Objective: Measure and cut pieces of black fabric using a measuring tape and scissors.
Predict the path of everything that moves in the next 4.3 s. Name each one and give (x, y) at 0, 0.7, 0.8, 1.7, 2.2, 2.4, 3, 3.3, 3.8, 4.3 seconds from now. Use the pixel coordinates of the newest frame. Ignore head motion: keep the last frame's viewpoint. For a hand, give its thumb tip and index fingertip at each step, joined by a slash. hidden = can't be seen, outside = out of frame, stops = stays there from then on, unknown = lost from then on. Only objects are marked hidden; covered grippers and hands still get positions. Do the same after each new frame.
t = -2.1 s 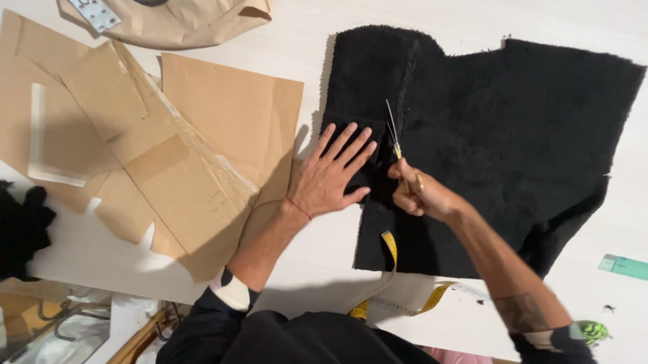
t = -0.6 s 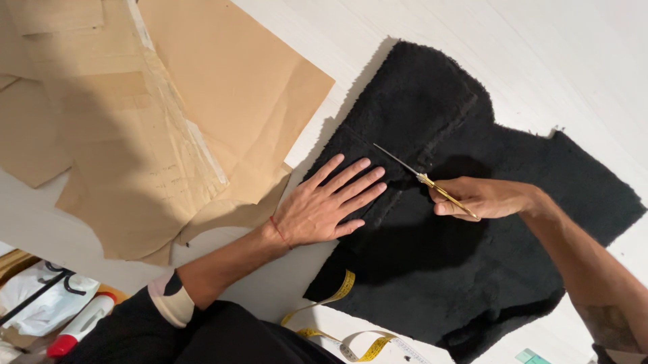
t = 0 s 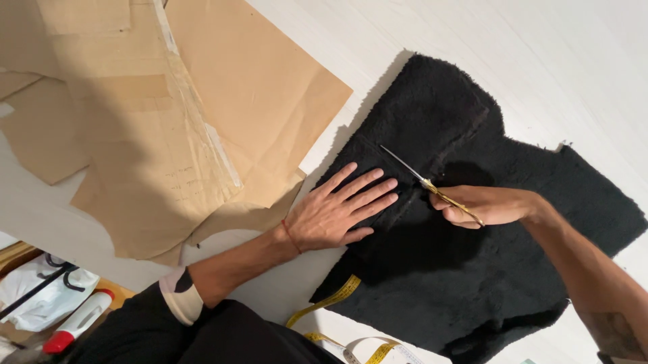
gold-handled scissors: (427, 185) (422, 180) (420, 177) (402, 163) (398, 161) (398, 161) (395, 157) (404, 161) (509, 201) (456, 285)
small black fabric rectangle: hidden hidden hidden hidden hidden hidden hidden hidden (338, 175) (327, 193)
left hand: (372, 234)/(396, 194) (372, 235)/(396, 196) (372, 235)/(397, 197) (375, 236)/(394, 195) (374, 238)/(391, 198) (373, 240)/(391, 202) (370, 239)/(390, 201) (369, 240)/(389, 203) (362, 226)/(376, 181) (359, 185)/(366, 155)
right hand: (444, 216)/(442, 216) (433, 204)/(438, 213) (434, 208)/(442, 211) (420, 192)/(425, 202) (413, 190)/(421, 201) (419, 195)/(430, 203) (410, 191)/(424, 197) (429, 195)/(433, 199) (458, 212)/(472, 210) (419, 272)/(447, 269)

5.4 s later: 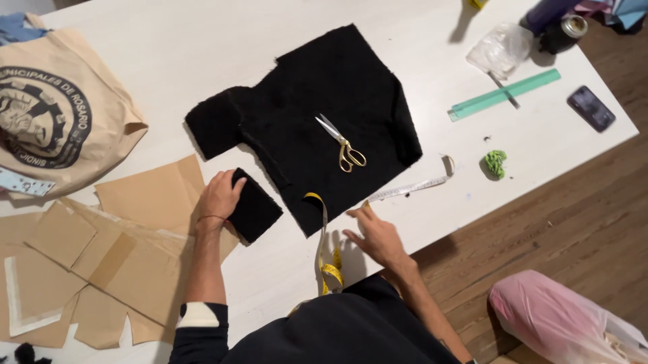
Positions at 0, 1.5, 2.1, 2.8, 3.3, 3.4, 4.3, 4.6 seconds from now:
small black fabric rectangle: (250, 207) (231, 211) (266, 196) (351, 197) (351, 214) (353, 215) (343, 209) (347, 211)
yellow and white measuring tape: (349, 227) (361, 210) (411, 189) (426, 186) stops
left hand: (244, 179)/(236, 173) (208, 205)/(187, 198) (245, 189)/(228, 179) (341, 197)/(330, 179) (323, 219)/(330, 210) (327, 219)/(334, 210) (335, 217)/(328, 203) (345, 226)/(334, 201)
right hand: (344, 233)/(350, 214) (368, 201)/(372, 199) (413, 186)/(410, 173) (372, 211)/(357, 174) (369, 202)/(367, 192) (370, 203)/(366, 194) (369, 207)/(366, 190) (371, 208)/(369, 190)

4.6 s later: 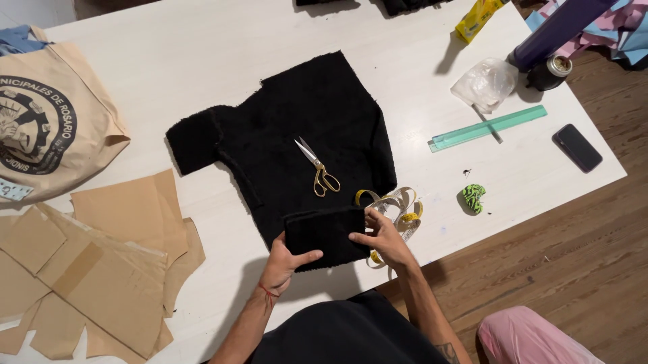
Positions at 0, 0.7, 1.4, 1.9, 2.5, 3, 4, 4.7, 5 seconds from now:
small black fabric rectangle: (326, 239) (328, 240) (329, 240) (330, 234) (337, 248) (366, 260) (432, 147) (366, 58) (360, 60)
left hand: (321, 254)/(313, 228) (322, 250)/(316, 228) (326, 251)/(319, 231) (326, 248)/(321, 230) (331, 259)/(325, 239) (364, 272)/(363, 241) (336, 195)/(319, 182) (315, 248)/(293, 243) (318, 245)/(298, 238)
right hand: (351, 237)/(352, 219) (350, 237)/(355, 216) (358, 239)/(368, 209) (468, 294)/(561, 252) (584, 245)/(531, 185) (375, 285)/(376, 215) (441, 133)/(436, 122) (377, 54)/(379, 53) (374, 60)/(373, 66)

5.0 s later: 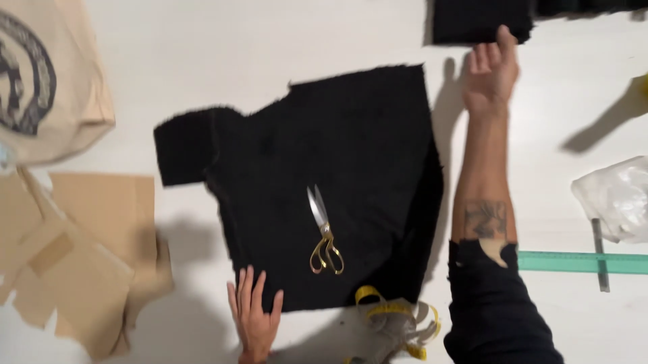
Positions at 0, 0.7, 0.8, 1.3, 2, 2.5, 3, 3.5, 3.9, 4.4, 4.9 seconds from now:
gold-handled scissors: (325, 232) (320, 223) (327, 225) (328, 268) (252, 229) (245, 205) (238, 201) (263, 200) (414, 247) (435, 256) (447, 342)
small black fabric rectangle: (480, 18) (469, 29) (467, 30) (459, 38) stops
thin black fabric scrap: hidden hidden hidden hidden hidden (199, 209) (195, 210) (195, 239) (210, 219) (188, 271) outside
left hand: (280, 293)/(262, 274) (207, 214)/(185, 202) (196, 189)/(174, 178) (205, 190)/(198, 177) (212, 212)/(203, 207) (206, 213)/(193, 209) (199, 211)/(193, 210) (196, 243)/(187, 235) (226, 235)/(217, 225) (185, 276)/(179, 267) outside
right hand: (502, 38)/(494, 45) (305, 257)/(328, 215) (316, 252)/(334, 216) (330, 297)/(321, 257) (256, 243)/(260, 241) (244, 209)/(275, 220) (243, 212)/(267, 214) (275, 229)/(286, 224) (401, 271)/(414, 265) (427, 273)/(442, 268) outside

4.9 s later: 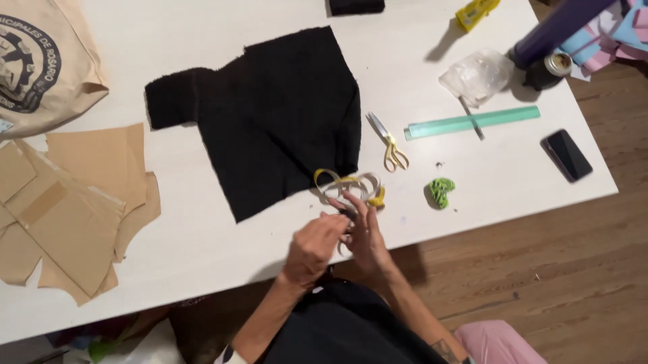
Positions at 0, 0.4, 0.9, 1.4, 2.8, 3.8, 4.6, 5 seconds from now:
thin black fabric scrap: (346, 214) (370, 295) (444, 256) (483, 235) hidden hidden hidden hidden
left hand: (339, 226)/(342, 217) (382, 320)/(380, 311) outside/(404, 343) (408, 305)/(400, 292) (372, 222)/(369, 220) (538, 257)/(538, 248) (513, 286)/(520, 269) (484, 297)/(474, 283)
right hand: (371, 207)/(343, 190) (380, 277)/(366, 270) (434, 297)/(426, 315) (497, 222)/(479, 221) (447, 290)/(442, 287) (525, 254)/(529, 256) (511, 247)/(512, 251) (489, 250)/(487, 252)

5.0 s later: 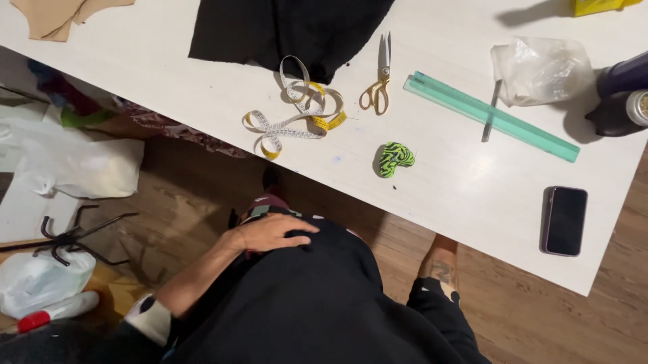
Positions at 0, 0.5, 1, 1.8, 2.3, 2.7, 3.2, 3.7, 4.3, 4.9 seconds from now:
large black fabric piece: (286, 28) (286, 28) outside outside outside outside outside outside outside outside
left hand: (307, 243)/(317, 231) (222, 96)/(219, 93) outside outside (240, 49)/(225, 17) (251, 74)/(257, 66) (237, 62)/(244, 55) outside outside outside
right hand: (395, 244)/(392, 245) (354, 239)/(354, 243) (349, 89)/(368, 94) (329, 73)/(354, 49) (320, 68)/(349, 69) (355, 89)/(372, 83) (364, 89)/(363, 79) outside outside outside

